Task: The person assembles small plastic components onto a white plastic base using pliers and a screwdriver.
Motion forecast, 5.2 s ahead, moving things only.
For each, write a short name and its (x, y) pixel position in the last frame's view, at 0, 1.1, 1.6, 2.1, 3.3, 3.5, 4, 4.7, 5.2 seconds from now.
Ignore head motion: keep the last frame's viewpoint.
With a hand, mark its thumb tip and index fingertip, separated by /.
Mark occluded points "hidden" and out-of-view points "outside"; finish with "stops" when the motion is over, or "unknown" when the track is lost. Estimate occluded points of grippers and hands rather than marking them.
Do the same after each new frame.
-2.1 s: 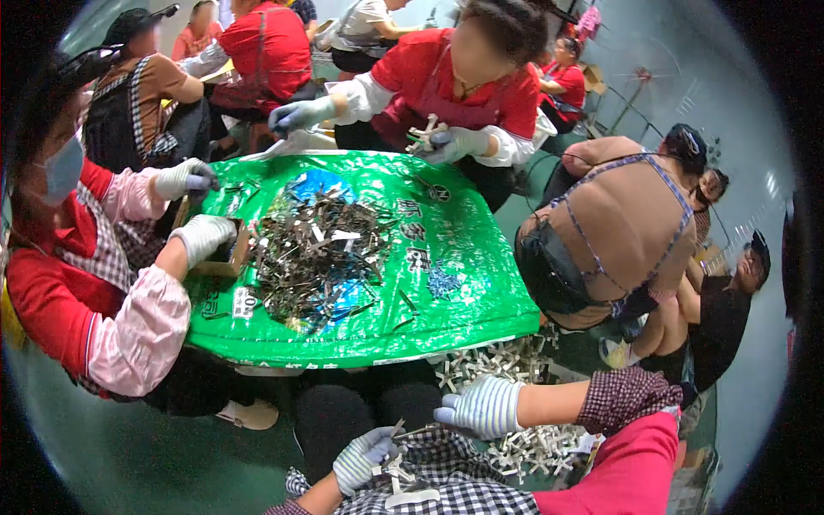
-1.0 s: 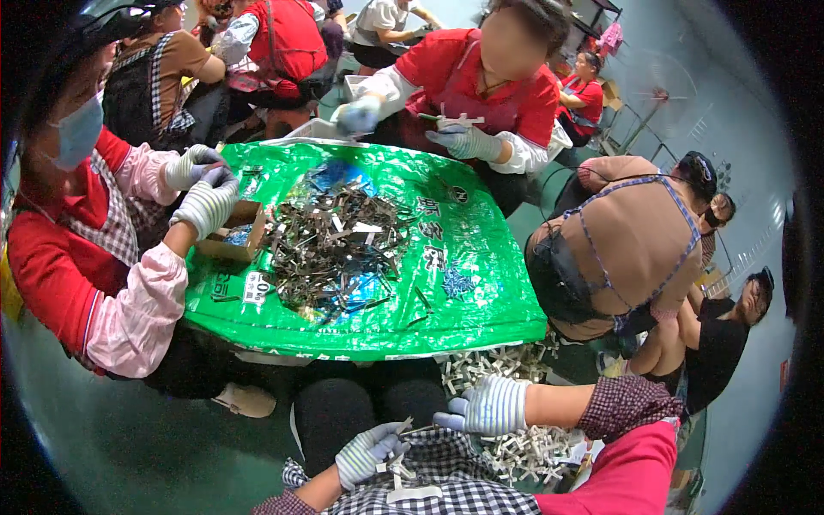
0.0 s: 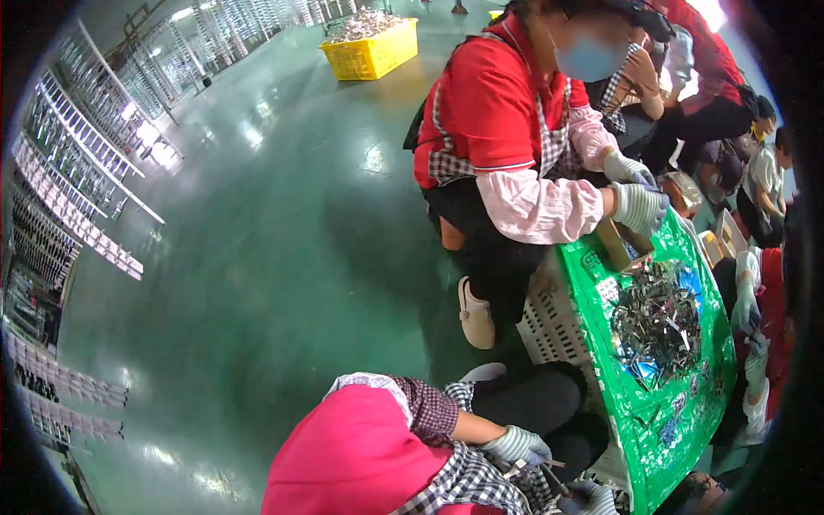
red-handled screwdriver: (560, 487) (586, 447) (589, 456) (595, 443) (654, 436) (650, 434) (632, 457) (599, 467) (598, 462)
thin metal strip: hidden hidden hidden (641, 431) hidden hidden (598, 467) (575, 473) (569, 474)
left hand: (539, 465)/(544, 465) (564, 427)/(582, 421) (570, 427)/(578, 440) (549, 441)/(570, 437) (563, 449)/(575, 446) (561, 449)/(573, 444) (571, 446)/(578, 446) (568, 452)/(577, 450) (560, 458)/(572, 452)
right hand: (562, 503)/(566, 489) (572, 443)/(574, 436) (564, 458)/(578, 449) (574, 445)/(580, 443) (645, 440)/(643, 447) (641, 445)/(642, 446) (609, 458)/(609, 454) (582, 463)/(583, 460) (579, 462)/(579, 460)

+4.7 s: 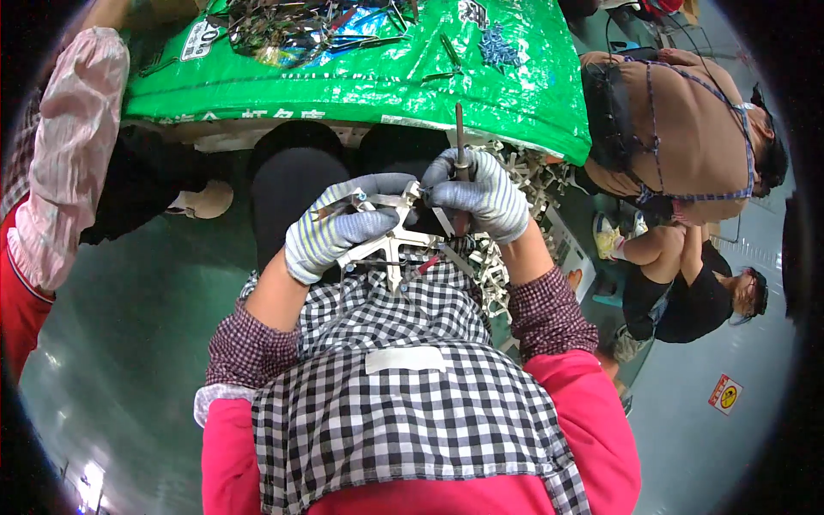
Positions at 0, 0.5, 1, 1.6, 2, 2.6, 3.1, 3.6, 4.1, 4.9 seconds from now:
white star-shaped plastic base: (393, 236) (390, 242) (381, 268) (374, 281) (375, 277) (372, 276) (374, 279) (374, 288) (374, 276) (377, 271)
red-handled screwdriver: (461, 174) (452, 166) (434, 187) (416, 191) (422, 193) (434, 195) (429, 197) (412, 211) (405, 191) (480, 211)
thin metal strip: (440, 219) (436, 221) (438, 249) hidden hidden hidden hidden hidden (416, 224) (412, 218)
left hand: (396, 216)/(409, 184) (397, 229)/(406, 192) (383, 228)/(393, 214) (393, 238)/(394, 216) (391, 234)/(391, 218) (384, 232)/(390, 216) (389, 242)/(394, 221) (386, 248)/(395, 228) (391, 233)/(392, 207) (388, 227)/(389, 207)
right hand: (433, 196)/(429, 188) (428, 195)/(427, 189) (419, 226)/(416, 214) (403, 232)/(399, 203) (403, 230)/(397, 191) (404, 224)/(407, 194) (408, 239)/(404, 190) (404, 249)/(391, 199) (401, 268)/(377, 171) (464, 232)/(486, 181)

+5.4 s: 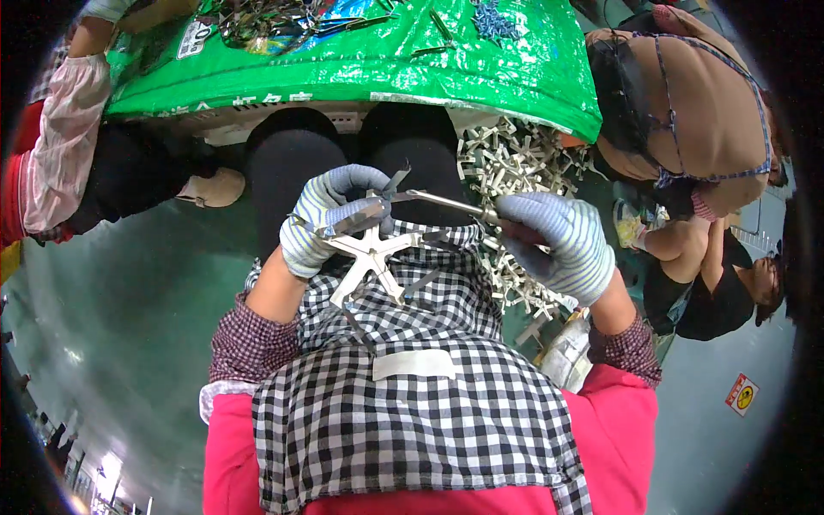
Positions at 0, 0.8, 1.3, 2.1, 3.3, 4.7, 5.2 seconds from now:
white star-shaped plastic base: (371, 255) (371, 246) (377, 247) (375, 246) (375, 253) (390, 283) (385, 273)
red-handled screwdriver: (492, 219) (472, 205) (475, 203) (481, 196) (472, 206) (483, 239) (474, 217)
left hand: (379, 205)/(384, 187) (378, 202)/(382, 189) (387, 204)/(388, 191) (386, 206)/(390, 193) (382, 204)/(383, 189) (396, 247)/(404, 226) (387, 232)/(400, 220)
right hand: (514, 240)/(504, 203) (512, 230)/(483, 193) (510, 225)/(484, 192) (503, 218)/(513, 185) (510, 228)/(497, 207) (515, 265)/(500, 227) (508, 238)/(492, 207)

